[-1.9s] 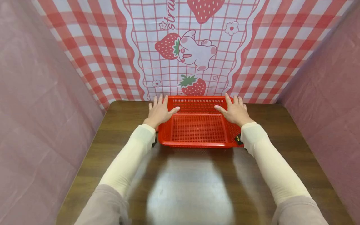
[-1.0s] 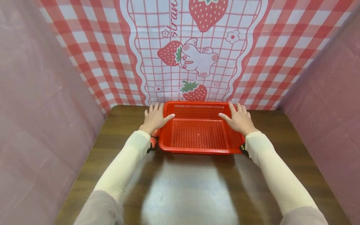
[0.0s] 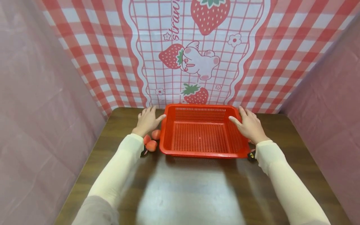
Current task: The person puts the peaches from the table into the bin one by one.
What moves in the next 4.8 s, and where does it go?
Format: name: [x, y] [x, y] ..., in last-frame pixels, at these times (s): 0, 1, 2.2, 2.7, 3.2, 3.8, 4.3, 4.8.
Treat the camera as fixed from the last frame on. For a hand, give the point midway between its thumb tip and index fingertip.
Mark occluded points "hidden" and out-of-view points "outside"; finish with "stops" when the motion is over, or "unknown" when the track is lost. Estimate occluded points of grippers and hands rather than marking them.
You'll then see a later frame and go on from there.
small pink peach: [156, 134] [156, 134] [156, 134] [156, 134] [157, 136] [157, 132] [156, 124] [156, 119]
left hand: [164, 110] [162, 124] [161, 133] [161, 135] [161, 133] [161, 128] [160, 122] [159, 117]
right hand: [237, 112] [245, 125] [246, 135] stops

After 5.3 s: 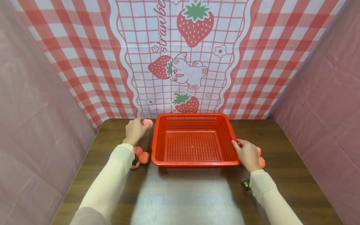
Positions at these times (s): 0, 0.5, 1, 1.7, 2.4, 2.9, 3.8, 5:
small pink peach: [147, 124] [151, 118] [158, 116] [166, 116] [172, 118] [175, 123] [175, 130] [175, 131]
left hand: [151, 122] [155, 116] [162, 114] [170, 113] [175, 116] [178, 120] [177, 130] [176, 131]

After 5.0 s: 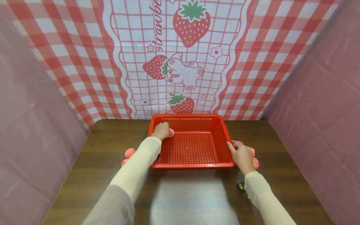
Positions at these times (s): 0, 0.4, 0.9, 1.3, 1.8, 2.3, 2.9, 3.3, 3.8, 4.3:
left hand: [172, 132] [173, 131] [175, 126] [175, 123] [172, 121] [164, 119] [151, 120] [146, 125] [142, 134] [139, 143]

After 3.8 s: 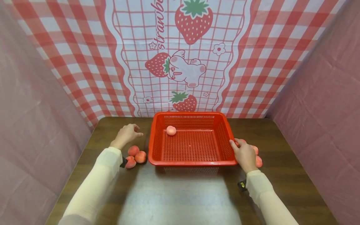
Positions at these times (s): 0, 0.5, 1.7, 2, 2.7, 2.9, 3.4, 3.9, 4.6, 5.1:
small pink peach: [133, 151] [133, 151] [133, 150] [132, 150] [132, 146] [132, 143] [132, 136] [134, 134] [134, 128] [136, 126]
left hand: [145, 132] [142, 140] [139, 149] [139, 148] [137, 143] [137, 141] [137, 133] [138, 131] [139, 125] [141, 123]

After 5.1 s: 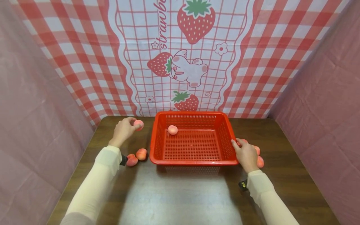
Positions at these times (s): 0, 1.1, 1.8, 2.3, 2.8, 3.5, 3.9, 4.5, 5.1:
small pink peach: [138, 125] [144, 121] [152, 118] [161, 117] [167, 118] [173, 119] [175, 121] [180, 124] [183, 126]
left hand: [143, 122] [149, 119] [157, 116] [165, 115] [171, 116] [178, 117] [180, 119] [185, 122] [188, 125]

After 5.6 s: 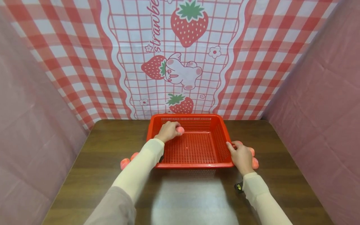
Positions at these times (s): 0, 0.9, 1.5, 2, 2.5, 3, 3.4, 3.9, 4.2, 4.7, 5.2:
left hand: [185, 129] [183, 130] [182, 129] [179, 126] [176, 123] [171, 118] [164, 115] [158, 116] [152, 119] [148, 125] [147, 133]

